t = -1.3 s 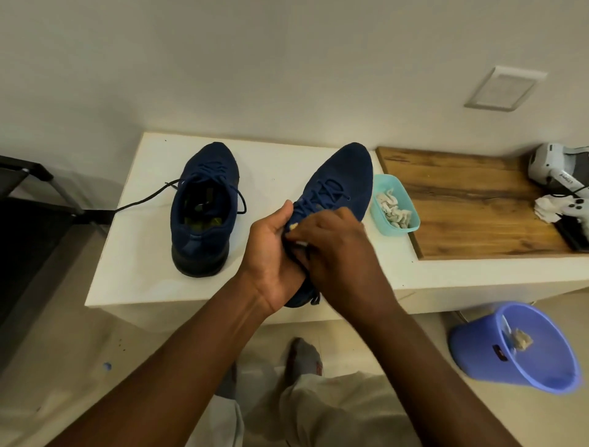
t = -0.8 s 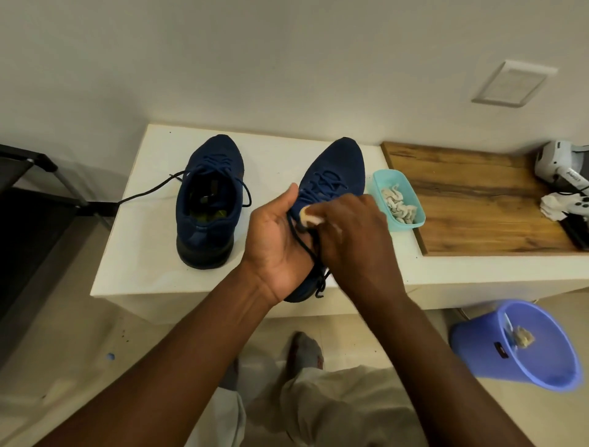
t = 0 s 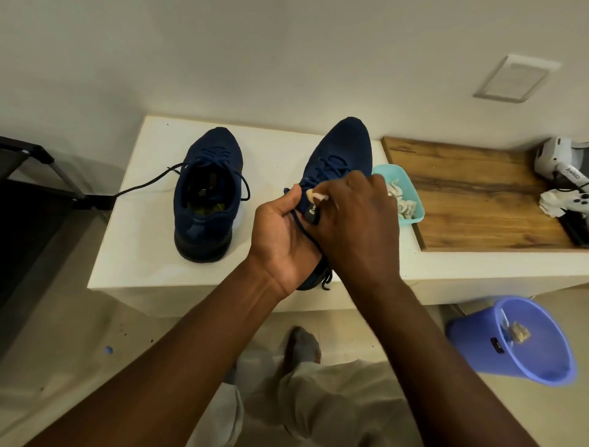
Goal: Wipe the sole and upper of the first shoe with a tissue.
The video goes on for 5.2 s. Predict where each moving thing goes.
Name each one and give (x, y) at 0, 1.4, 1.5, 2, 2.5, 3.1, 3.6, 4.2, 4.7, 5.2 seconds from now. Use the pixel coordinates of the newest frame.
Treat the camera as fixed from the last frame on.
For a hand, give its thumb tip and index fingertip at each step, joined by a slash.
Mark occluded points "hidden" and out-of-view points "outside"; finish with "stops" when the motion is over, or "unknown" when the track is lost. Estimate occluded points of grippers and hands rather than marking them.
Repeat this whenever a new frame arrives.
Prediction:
navy blue sneaker: (327, 184) (327, 194) (327, 199) (321, 205) (317, 207) (338, 220) (324, 220) (307, 233) (311, 242) (310, 247)
stained white tissue: (316, 195) (343, 180) (334, 189) (333, 203) (335, 199) (377, 191) (354, 200) (383, 189) (383, 191) (369, 198)
left hand: (299, 191)/(332, 190) (306, 191)/(326, 184) (304, 191)/(328, 187) (325, 204)/(324, 195) (313, 191)/(326, 192) (310, 197)/(338, 204) (311, 197)/(338, 199) (365, 246)/(369, 262) (371, 265)/(363, 282) (373, 283)/(364, 317)
right hand: (309, 203)/(318, 191) (354, 185)/(345, 172) (345, 204)/(333, 186) (347, 211)/(336, 196) (351, 202)/(339, 189) (379, 191)/(377, 186) (364, 199)/(356, 190) (398, 194)/(383, 181) (393, 201)/(382, 184) (376, 203)/(365, 184)

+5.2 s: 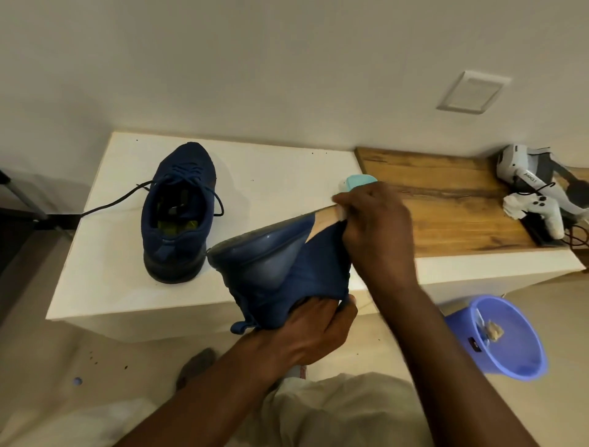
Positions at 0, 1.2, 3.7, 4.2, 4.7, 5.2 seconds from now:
navy blue sneaker: (285, 263) (289, 255) (278, 253) (289, 234) (296, 251) (278, 256)
stained white tissue: (341, 211) (390, 210) (305, 221) (354, 207) (332, 215) (266, 234)
left hand: (348, 296)/(342, 330) (352, 288)/(337, 306) (353, 298)/(335, 276) (348, 262)/(340, 254) (299, 224)/(312, 220) (249, 179)/(306, 212)
right hand: (348, 216)/(336, 197) (378, 200)/(373, 188) (320, 227)/(307, 215) (357, 208)/(349, 195) (337, 214)/(330, 205) (281, 238)/(271, 227)

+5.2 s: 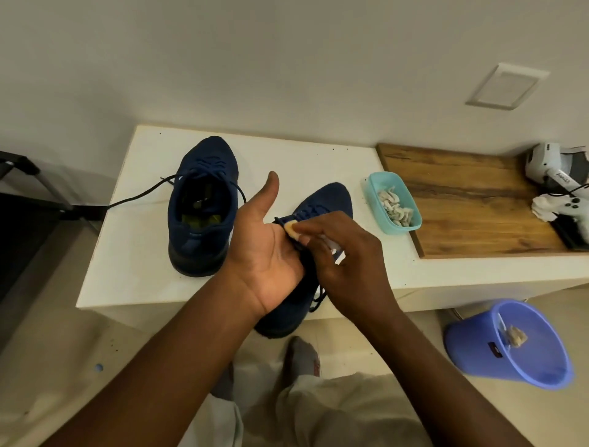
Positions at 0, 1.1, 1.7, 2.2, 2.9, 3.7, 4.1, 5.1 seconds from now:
navy blue sneaker: (306, 253) (310, 250) (310, 221) (311, 231) (306, 230) (313, 230) (313, 229) (329, 181)
stained white tissue: (294, 230) (365, 246) (334, 240) (339, 244) (336, 188) (331, 158) (353, 238) (381, 223)
left hand: (280, 174)/(335, 209) (343, 208)/(322, 215) (309, 235)/(315, 221) (297, 262)/(309, 250) (328, 239)/(303, 253) (333, 240)/(305, 256) (333, 237)/(308, 253) (348, 192)/(334, 206)
right hand: (310, 235)/(300, 224) (367, 230)/(362, 221) (337, 225)/(328, 218) (334, 234)/(322, 234) (346, 188)/(339, 183) (338, 159)/(332, 161) (355, 233)/(351, 227) (385, 212)/(396, 200)

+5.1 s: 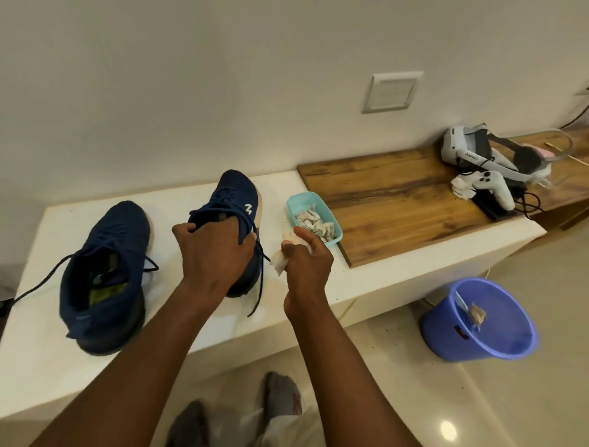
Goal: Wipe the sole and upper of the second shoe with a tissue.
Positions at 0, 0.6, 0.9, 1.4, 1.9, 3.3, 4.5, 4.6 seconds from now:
navy blue sneaker: (232, 221) (251, 211) (246, 218) stops
stained white tissue: (285, 251) (302, 234) (267, 231) (171, 267) (144, 264) (150, 269) (156, 261) (158, 257)
left hand: (248, 228)/(234, 246) (281, 225)/(269, 228) (258, 224)/(262, 228) (131, 260)/(145, 258) (139, 256)/(139, 243) (144, 261)/(158, 250) (116, 251)/(120, 249) (116, 248)/(119, 248)
right hand: (285, 240)/(296, 224) (297, 229)/(310, 223) (259, 229)/(265, 222) (181, 267)/(175, 259) (159, 255)/(162, 244) (164, 262)/(158, 258) (180, 245)/(165, 249) (187, 239)/(172, 244)

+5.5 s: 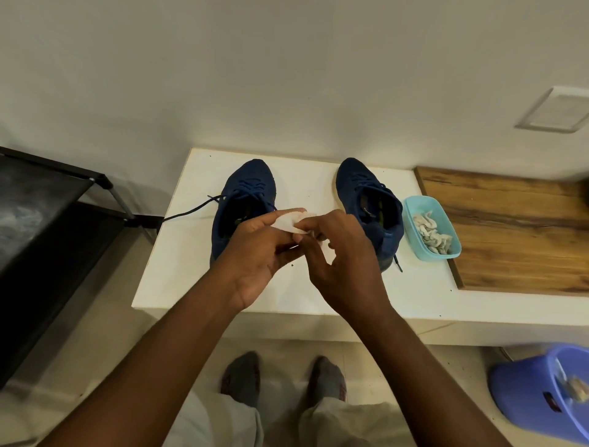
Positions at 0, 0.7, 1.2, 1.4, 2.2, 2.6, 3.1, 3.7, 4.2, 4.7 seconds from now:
navy blue sneaker: (243, 208) (243, 208) (243, 208) (243, 208) (243, 208) (260, 226) (290, 218) (275, 259) (292, 260) (290, 253)
stained white tissue: (294, 222) (301, 236) (307, 231) (303, 239) (311, 242) (318, 244) (335, 223) (327, 219) (301, 229) (308, 236)
left hand: (294, 231)/(306, 214) (290, 212)/(292, 205) (298, 206)/(301, 209) (297, 215)/(288, 202) (274, 194)/(269, 213) (274, 175)/(267, 187) (275, 199)/(274, 198) (270, 232)/(281, 229) (299, 262)/(302, 240) (291, 271)/(300, 246)
right hand: (300, 236)/(302, 227) (313, 237)/(313, 225) (322, 234)/(324, 216) (319, 235)/(325, 211) (313, 239)/(315, 227) (317, 237)/(316, 228) (338, 219)/(344, 211) (327, 217)/(332, 204) (315, 234)/(300, 224) (319, 247)/(306, 229)

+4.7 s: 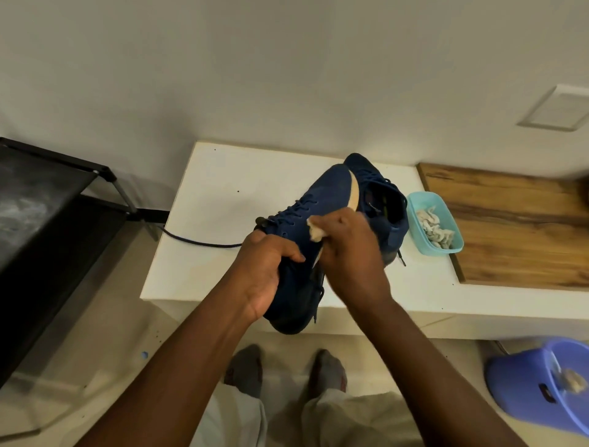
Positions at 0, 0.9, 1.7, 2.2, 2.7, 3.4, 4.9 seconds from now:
navy blue sneaker: (306, 244) (303, 234) (313, 244) (306, 242) (307, 244) (307, 246) (264, 243)
stained white tissue: (317, 229) (300, 237) (327, 232) (321, 231) (312, 237) (321, 234) (284, 284)
left hand: (301, 263)/(309, 239) (292, 231)/(304, 223) (303, 229)/(308, 222) (297, 226)/(302, 221) (300, 227)/(308, 221) (302, 228)/(310, 223) (257, 257)/(260, 246)
right hand: (328, 240)/(314, 222) (308, 245)/(301, 231) (334, 231)/(320, 223) (329, 234)/(314, 226) (319, 237)/(305, 233) (328, 234)/(314, 230) (283, 287)/(266, 273)

